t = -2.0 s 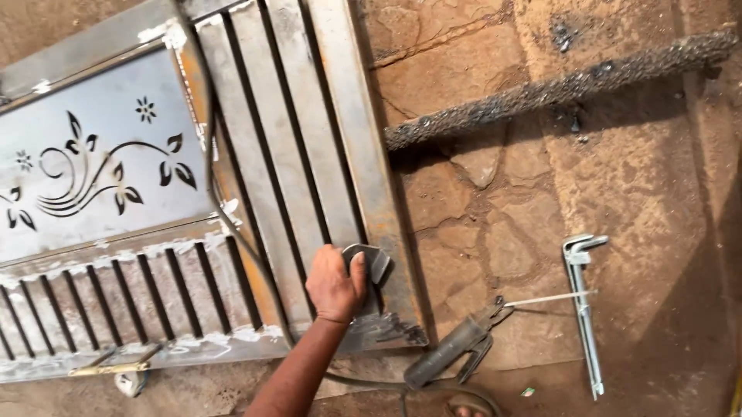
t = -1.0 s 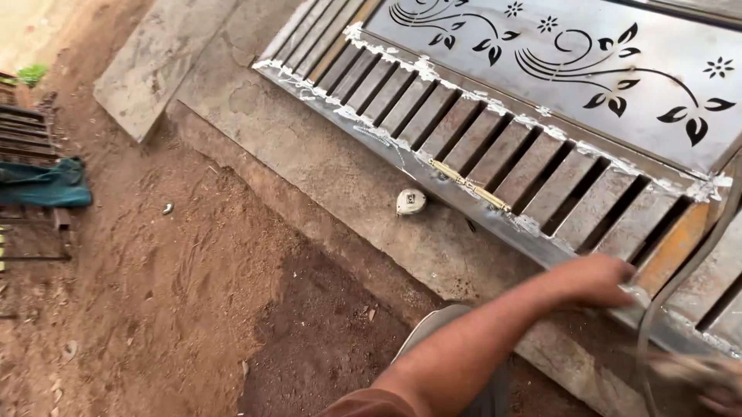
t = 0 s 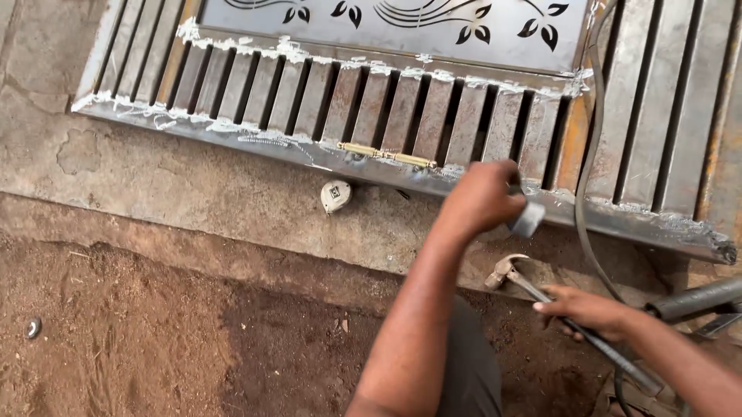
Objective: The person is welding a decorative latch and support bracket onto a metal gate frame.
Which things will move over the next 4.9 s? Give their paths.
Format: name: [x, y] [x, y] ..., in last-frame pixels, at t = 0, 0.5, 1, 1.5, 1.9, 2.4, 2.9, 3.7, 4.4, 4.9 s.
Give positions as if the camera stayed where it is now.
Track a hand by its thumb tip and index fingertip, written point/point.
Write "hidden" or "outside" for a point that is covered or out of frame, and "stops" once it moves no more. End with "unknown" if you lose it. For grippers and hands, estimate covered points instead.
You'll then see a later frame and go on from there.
small steel angle bracket: [524, 213] [391, 241] [422, 244] [409, 241] [415, 241] [421, 235] [410, 248] [402, 246] [392, 232] hidden
claw hammer: [568, 319] [553, 310] [528, 294] [459, 273] [609, 318] [635, 311] [504, 249] [469, 267] [453, 246] [447, 277]
left hand: [518, 198]/[517, 186] [402, 250]/[396, 229] [415, 247]/[417, 232] [409, 248]/[411, 237] [407, 250]/[403, 248] [409, 247]/[410, 239] [407, 250]/[404, 238] [396, 252]/[394, 245] [388, 243]/[386, 235] [388, 240]/[387, 233]
right hand: [536, 306]/[533, 295] [516, 300]/[516, 298] [519, 310]/[509, 285] [472, 302]/[473, 276] [503, 302]/[502, 278] [473, 281]/[489, 263] [505, 282]/[515, 273] [488, 312]/[487, 302] [479, 281]/[484, 282] [458, 301]/[466, 283]

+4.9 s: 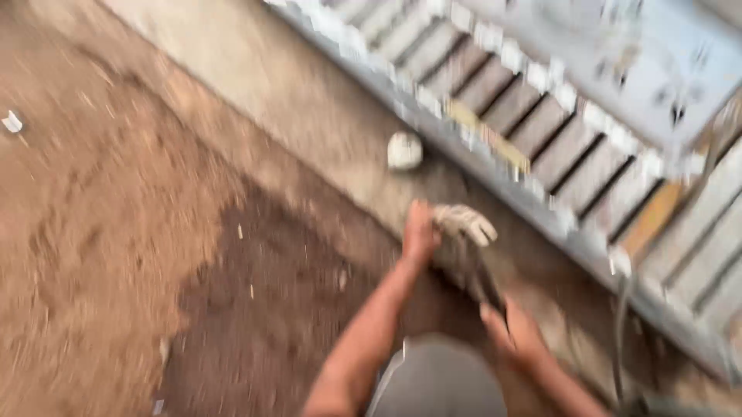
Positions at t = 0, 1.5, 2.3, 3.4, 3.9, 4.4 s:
small steel angle bracket: hidden [449, 210] [449, 244] [539, 211] [542, 214] [548, 215]
claw hammer: [481, 276] [502, 260] [500, 279] [517, 283] stops
left hand: [434, 218]/[440, 210] [433, 221]/[437, 216] [452, 247]/[456, 240] [495, 208]/[493, 206] [535, 184]/[529, 179] [545, 267]/[538, 266]
right hand: [487, 301]/[497, 289] [499, 293]/[512, 296] [521, 312]/[534, 310] [534, 217]/[544, 211] [538, 224]/[549, 215] [544, 225]/[554, 220]

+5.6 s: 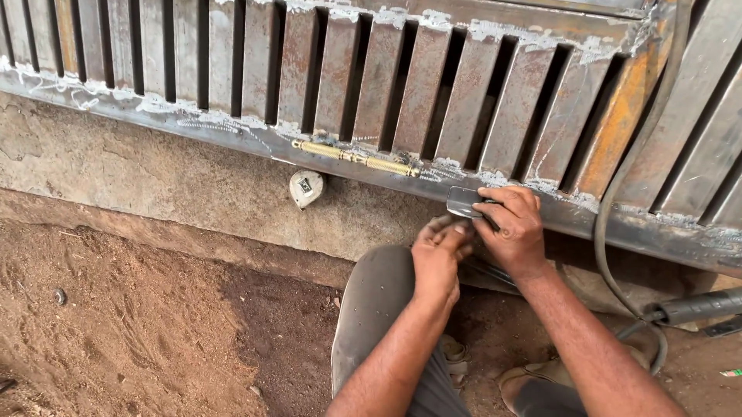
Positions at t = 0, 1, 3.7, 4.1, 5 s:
welding electrode holder with rod and cable: [701, 307] [701, 307] [675, 380] [619, 348] [592, 342]
left hand: [456, 225]/[446, 216] [471, 231]/[458, 218] [454, 207]/[456, 201] [455, 210]/[455, 201] [459, 215]/[461, 206]
right hand: [475, 220]/[478, 209] [472, 218]/[472, 205] outside/[669, 369] [623, 382]/[652, 318] [594, 372]/[609, 304]

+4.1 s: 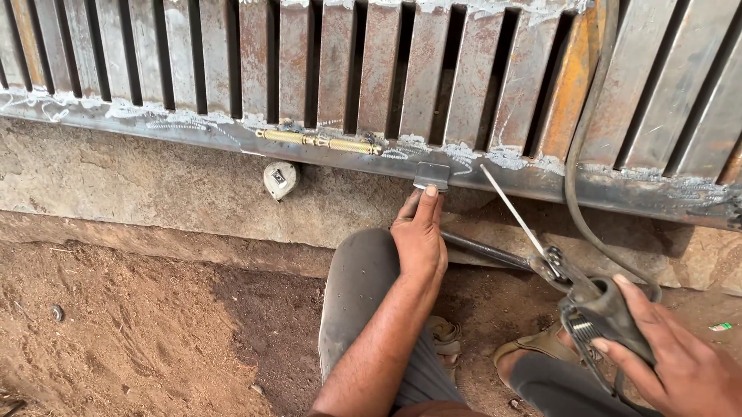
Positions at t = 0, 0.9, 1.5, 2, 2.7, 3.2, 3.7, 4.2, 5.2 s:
small steel angle bracket: [432, 176] [433, 181] [432, 182] [432, 184] [431, 178] [422, 190] [434, 169] stops
welding electrode holder with rod and cable: [603, 315] [577, 309] [574, 307] [574, 308] outside outside outside outside [358, 159]
left hand: [428, 192]/[429, 184] [431, 197]/[434, 189] [431, 198]/[433, 193] [430, 199]/[432, 194] [417, 185]/[417, 179] [397, 191]/[407, 185] [352, 283]/[372, 273] [381, 186]/[420, 168] [437, 178]/[436, 202]
right hand: [604, 345]/[627, 280] [576, 338]/[587, 271] stops

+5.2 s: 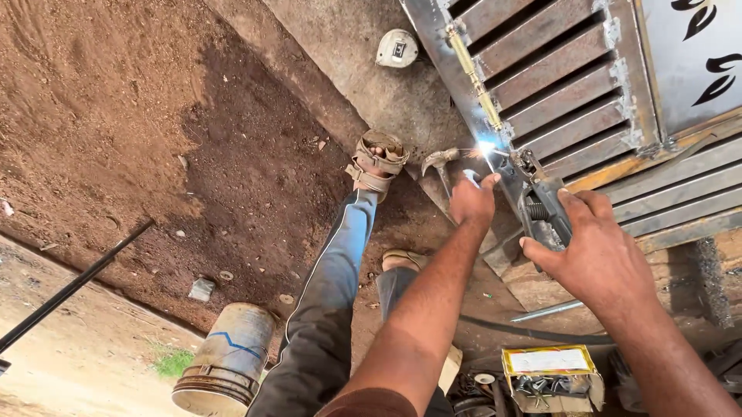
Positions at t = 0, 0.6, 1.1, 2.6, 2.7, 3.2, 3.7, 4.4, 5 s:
welding electrode holder with rod and cable: [547, 206] [549, 204] [549, 201] [557, 198] [556, 198] [553, 196] [553, 194] [556, 196] [552, 192]
left hand: [498, 176]/[476, 181] [500, 176]/[468, 177] [499, 175]/[461, 171] stops
right hand: [528, 248]/[571, 194] [529, 244]/[572, 188] [527, 239]/[570, 186] [536, 241]/[581, 188] [534, 240]/[579, 188] [531, 236]/[575, 183] stops

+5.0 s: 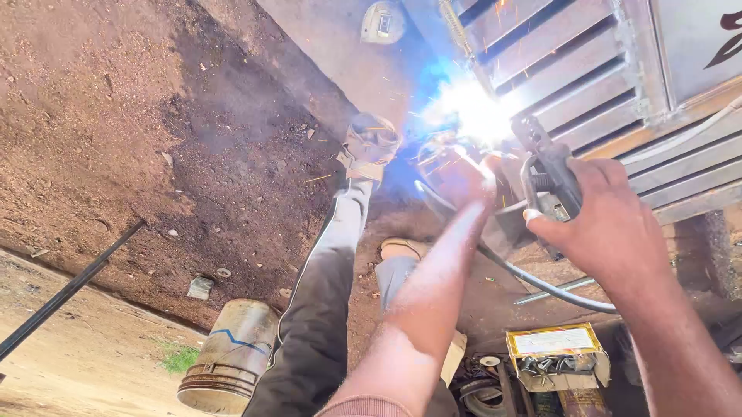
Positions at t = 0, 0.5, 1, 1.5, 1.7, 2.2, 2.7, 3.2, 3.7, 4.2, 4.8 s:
welding electrode holder with rod and cable: [555, 176] [556, 180] [561, 188] [532, 286] [525, 288] [522, 277] [523, 275] [520, 272] [520, 273] [520, 273] [537, 330]
left hand: [499, 157]/[458, 152] [496, 156]/[458, 152] [494, 155]/[458, 150] [467, 245]/[447, 228] [470, 277]/[455, 254] [463, 265]/[455, 255] [458, 258]/[456, 249] [455, 256]/[454, 249] [455, 257]/[451, 248] [458, 257]/[455, 251] [422, 193]/[408, 169]
right hand: [531, 223]/[580, 163] [530, 222]/[579, 165] [533, 231]/[585, 176] [485, 288]/[518, 264] [466, 279]/[498, 261] [457, 269]/[494, 253] [460, 269]/[494, 249] [455, 267]/[494, 249] [457, 266]/[493, 246] [455, 267]/[493, 247] [473, 323]/[497, 307]

